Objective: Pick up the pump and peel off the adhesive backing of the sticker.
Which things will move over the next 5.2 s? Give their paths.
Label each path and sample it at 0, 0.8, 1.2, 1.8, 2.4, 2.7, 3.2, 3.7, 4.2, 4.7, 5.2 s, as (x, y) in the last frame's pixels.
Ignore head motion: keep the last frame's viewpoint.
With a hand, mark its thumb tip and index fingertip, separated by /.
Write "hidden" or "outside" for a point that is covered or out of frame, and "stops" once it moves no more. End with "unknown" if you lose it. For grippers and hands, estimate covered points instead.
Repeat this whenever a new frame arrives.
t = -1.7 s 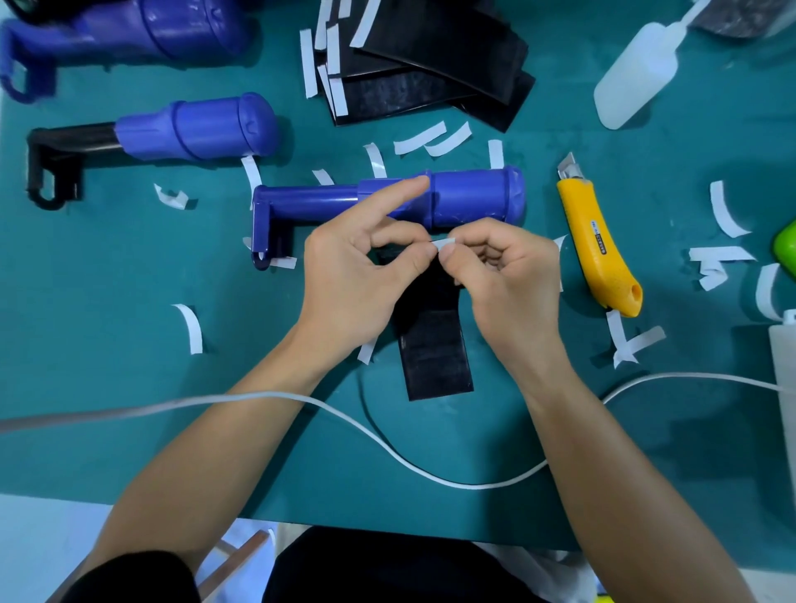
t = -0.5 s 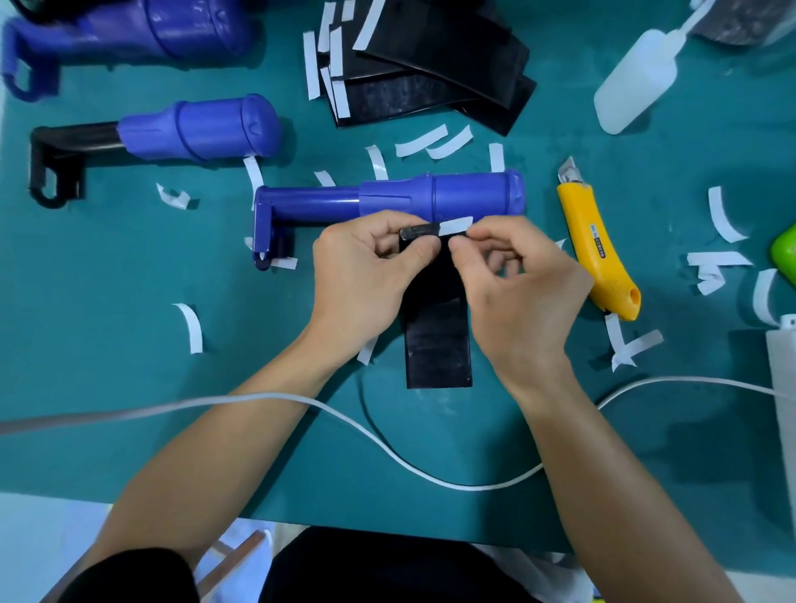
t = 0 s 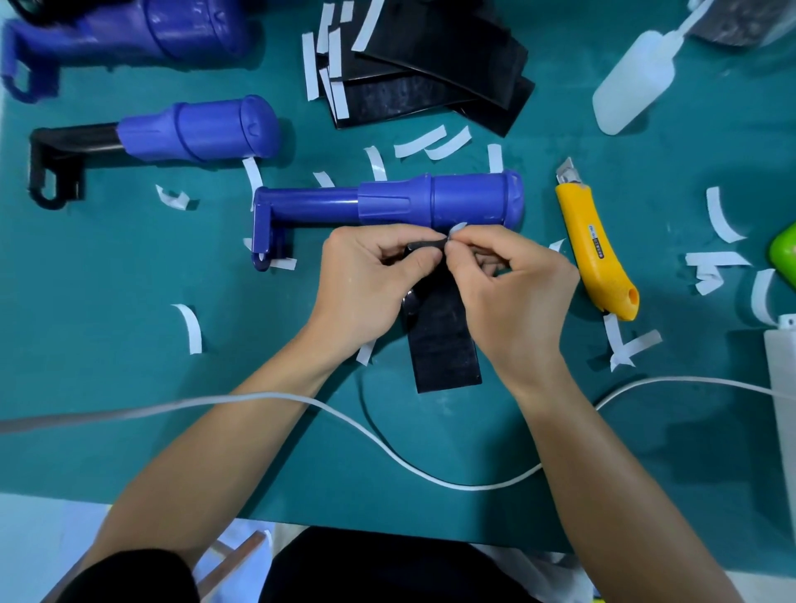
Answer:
right hand: (458, 242)/(452, 238) (456, 241)/(449, 240) (461, 242)/(450, 240) (460, 244)/(449, 244) (458, 246)/(450, 245) (459, 251)/(449, 251) (460, 248)/(451, 251) (461, 253)/(453, 257) (461, 249)/(451, 251) (457, 258)/(451, 261) (456, 249)/(448, 248)

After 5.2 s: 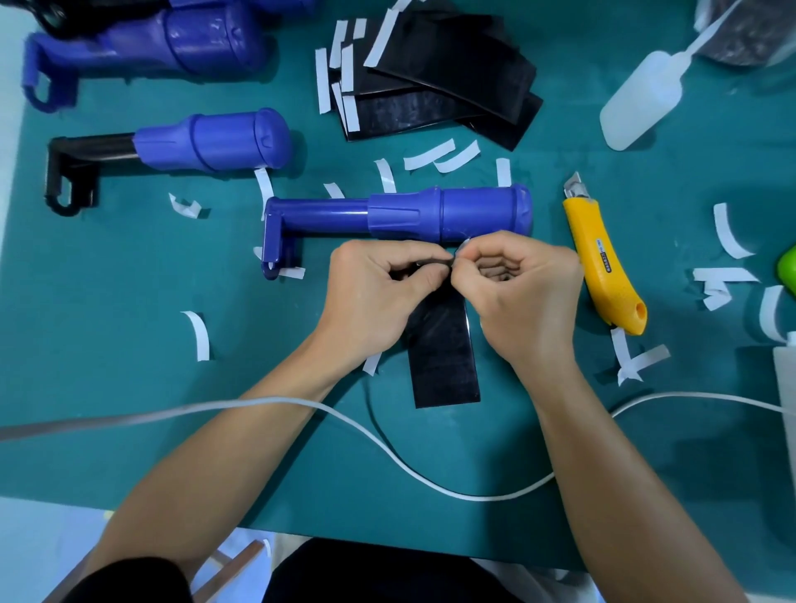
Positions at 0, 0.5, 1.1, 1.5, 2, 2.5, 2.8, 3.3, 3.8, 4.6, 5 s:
black rectangular sticker: (442, 333) (442, 333) (443, 332) (442, 332) (444, 331) (444, 331) (445, 328) (445, 329) (445, 327) (462, 327) (462, 332)
white adhesive backing strip: (464, 245) (457, 251) (458, 252) (458, 254) (457, 251) (460, 252) (462, 248) (463, 243) (462, 245) (456, 241) (446, 251)
left hand: (437, 266)/(451, 253) (439, 264)/(452, 251) (440, 264)/(452, 252) (441, 262)/(455, 250) (439, 263)/(454, 251) (444, 262)/(457, 249) (439, 258)/(453, 245) (439, 263)/(455, 249) (441, 262)/(454, 250) (435, 245)/(432, 237) (425, 250)/(427, 251)
right hand: (464, 261)/(456, 260) (464, 261)/(456, 259) (464, 260)/(456, 258) (468, 261)/(459, 263) (460, 261)/(453, 258) (465, 265)/(460, 268) (468, 253)/(462, 253) (461, 258)/(458, 263) (471, 250)/(468, 252) (455, 261)/(448, 264) (448, 265)/(441, 271)

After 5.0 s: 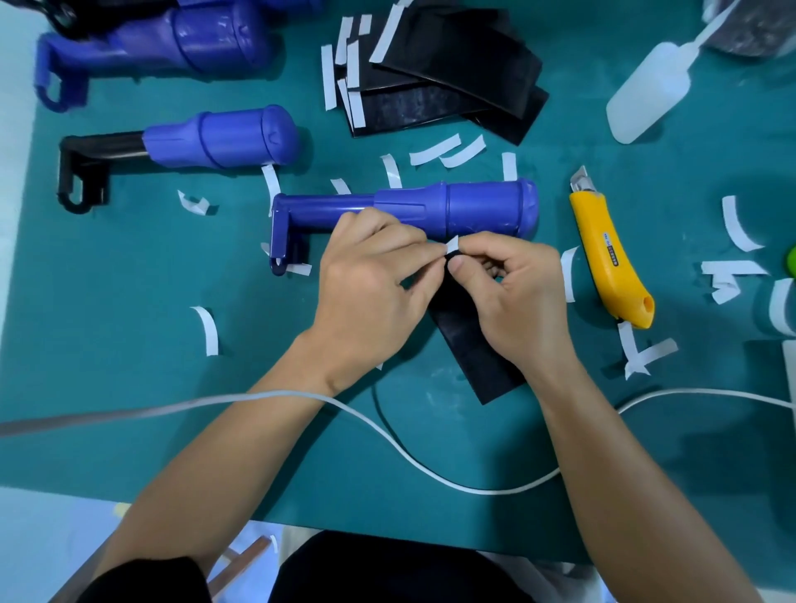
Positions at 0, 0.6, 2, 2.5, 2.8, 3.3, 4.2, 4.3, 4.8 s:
left hand: (431, 244)/(433, 245) (427, 248)/(433, 250) (422, 258)/(429, 262) (421, 254)/(432, 258) (419, 254)/(426, 260) (424, 239)/(436, 233) (430, 249)/(437, 255) (424, 250)/(432, 255) (427, 242)/(433, 244)
right hand: (453, 259)/(447, 264) (458, 259)/(445, 260) (457, 260)/(446, 274) (457, 261)/(448, 274) (453, 262)/(444, 272) (462, 257)/(455, 269) (465, 259)/(458, 274) (465, 255)/(458, 264) (472, 247)/(463, 250)

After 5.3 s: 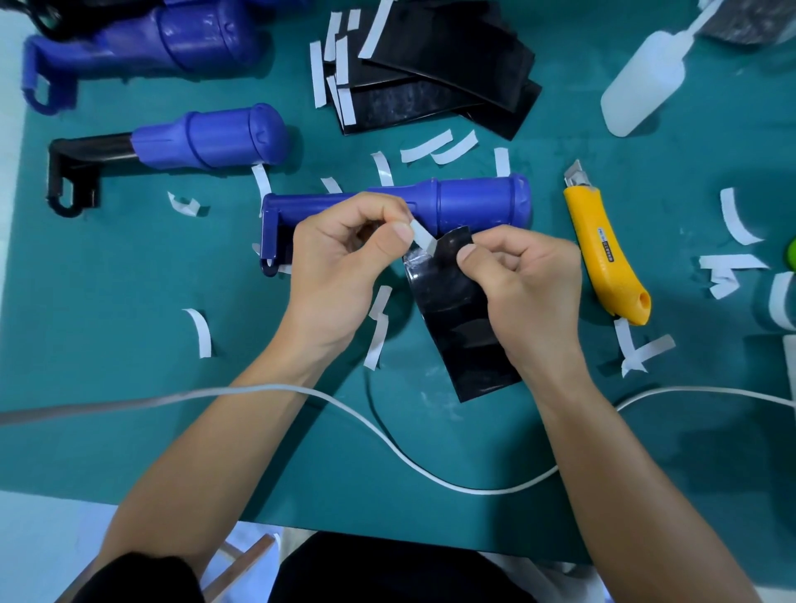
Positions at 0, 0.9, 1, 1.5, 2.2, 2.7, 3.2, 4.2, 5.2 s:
black rectangular sticker: (460, 315) (449, 316) (448, 319) (451, 317) (448, 330) stops
white adhesive backing strip: (423, 237) (456, 232) (459, 233) (457, 236) (452, 239) (458, 246) (457, 252) hidden (462, 244)
left hand: (411, 230)/(408, 230) (434, 250)/(438, 243) (436, 255)/(442, 246) (431, 250)/(439, 238) (430, 267)/(446, 252) (429, 269)/(440, 257) (435, 269)/(453, 258) (436, 270)/(444, 265) (430, 264)/(447, 252)
right hand: (464, 247)/(455, 257) (481, 242)/(478, 246) (473, 242)/(466, 249) (473, 242)/(473, 239) (461, 259)/(458, 274) (460, 266)/(454, 272) (462, 271)/(456, 274) (459, 267)/(460, 274) (459, 254)/(458, 256)

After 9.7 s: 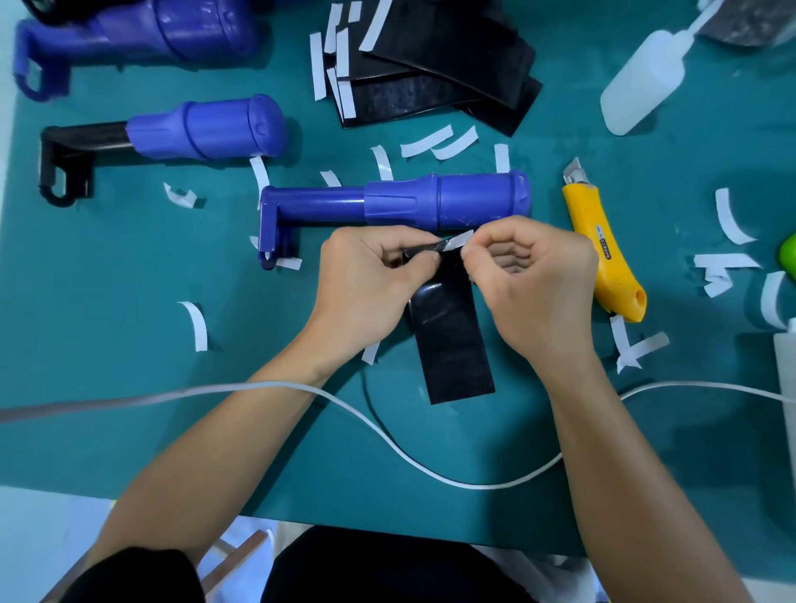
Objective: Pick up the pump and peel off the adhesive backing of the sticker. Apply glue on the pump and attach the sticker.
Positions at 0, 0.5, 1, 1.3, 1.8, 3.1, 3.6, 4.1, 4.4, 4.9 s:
black rectangular sticker: (448, 323) (450, 330) (450, 330) (450, 330) (450, 331) (448, 319) (459, 302) (454, 334) stops
white adhesive backing strip: (459, 240) (455, 246) (455, 246) (456, 245) hidden hidden hidden (497, 306) stops
blue plastic pump: (394, 203) (394, 203) (394, 203) (394, 203) (394, 203) (394, 203) (394, 203) (394, 203) (394, 203) (387, 185)
translucent white glue bottle: (643, 81) (643, 81) (643, 81) (643, 81) (643, 81) (643, 81) (643, 81) (643, 81) (644, 76) (626, 117)
left hand: (428, 255)/(440, 243) (430, 261)/(446, 248) (430, 261)/(446, 248) (432, 264)/(444, 248) (433, 265)/(447, 248) (439, 256)/(451, 235) (440, 270)/(451, 262) (460, 280)/(440, 268) (412, 232)/(394, 156) (433, 195)/(410, 148)
right hand: (473, 244)/(470, 250) (459, 252)/(455, 254) (456, 250)/(457, 246) (459, 251)/(455, 252) (458, 258)/(457, 263) (488, 271)/(478, 280) (479, 250)/(487, 277) (661, 165)/(680, 136) (630, 92)/(652, 59) (608, 144)/(610, 94)

